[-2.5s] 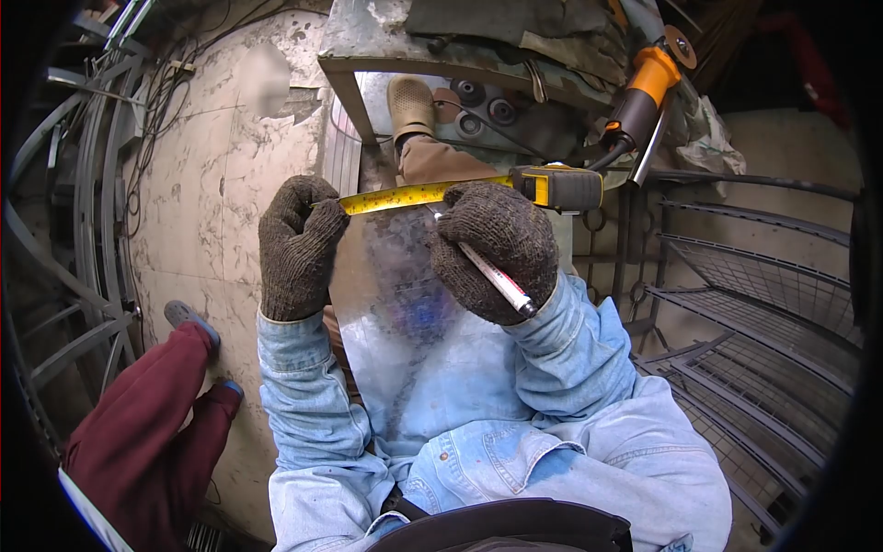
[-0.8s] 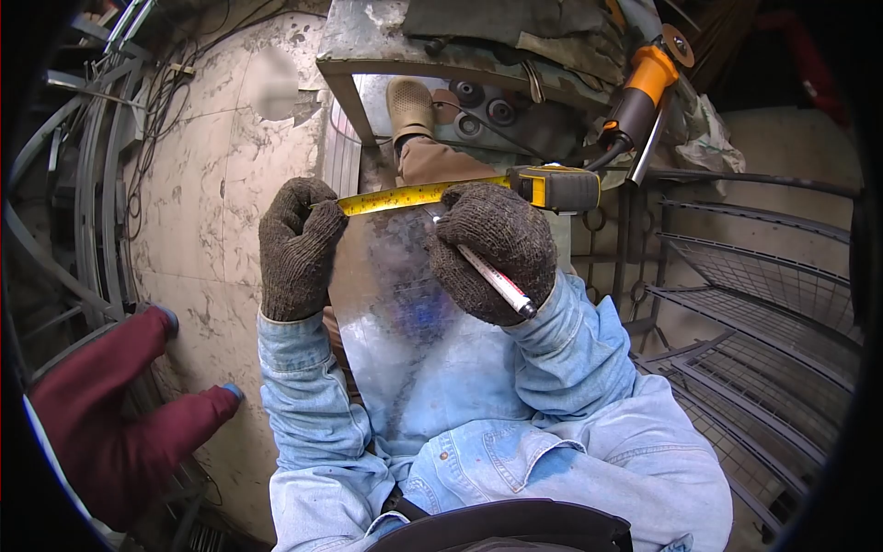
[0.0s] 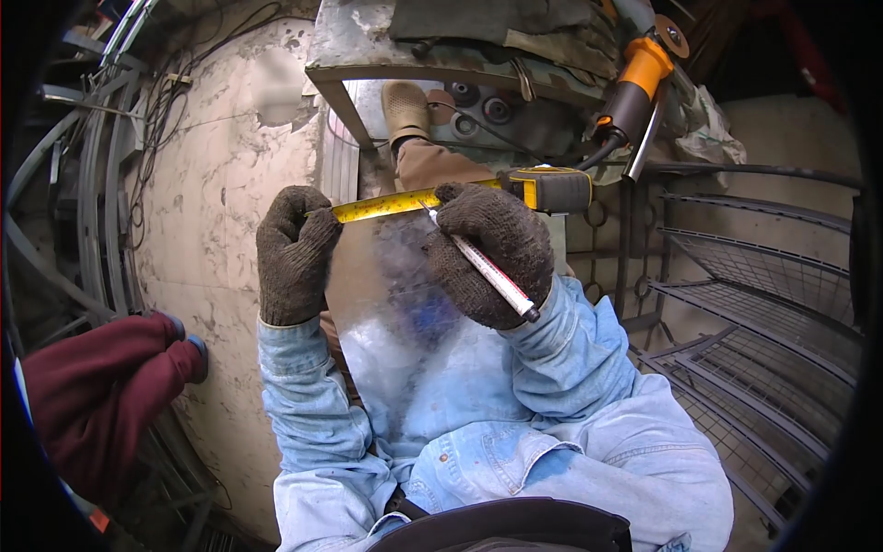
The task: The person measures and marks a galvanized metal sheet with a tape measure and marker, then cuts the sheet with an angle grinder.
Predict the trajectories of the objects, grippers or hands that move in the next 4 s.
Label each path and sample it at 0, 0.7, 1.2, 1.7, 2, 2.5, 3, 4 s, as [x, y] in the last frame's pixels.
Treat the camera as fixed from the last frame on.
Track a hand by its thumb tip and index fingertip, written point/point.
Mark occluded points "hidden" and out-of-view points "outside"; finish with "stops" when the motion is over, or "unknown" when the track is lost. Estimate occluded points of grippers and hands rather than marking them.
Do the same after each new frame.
galvanized metal sheet: [417, 320] [438, 332] [426, 346] [428, 320] [427, 328] [440, 300] [434, 254] [439, 266]
yellow and black tape measure: [508, 188] [452, 194] [430, 227] [450, 341] [452, 333] [462, 342] [459, 274] [477, 302]
white and red marker: [488, 270] [518, 203] [540, 229] [546, 349] [551, 345] [553, 348] [552, 270] [573, 324]
left hand: [329, 207]/[326, 207] [323, 202]/[323, 193] [306, 232]/[315, 215] [303, 188]/[295, 168] [309, 286]/[287, 257] [395, 345]/[401, 329] [388, 298]/[393, 277] [381, 326]/[368, 301]
right hand: [437, 248]/[440, 222] [484, 196]/[508, 168] [479, 218]/[526, 192] [491, 335]/[525, 322] [503, 329]/[540, 318] [507, 330]/[548, 321] [501, 267]/[538, 244] [528, 304]/[565, 293]

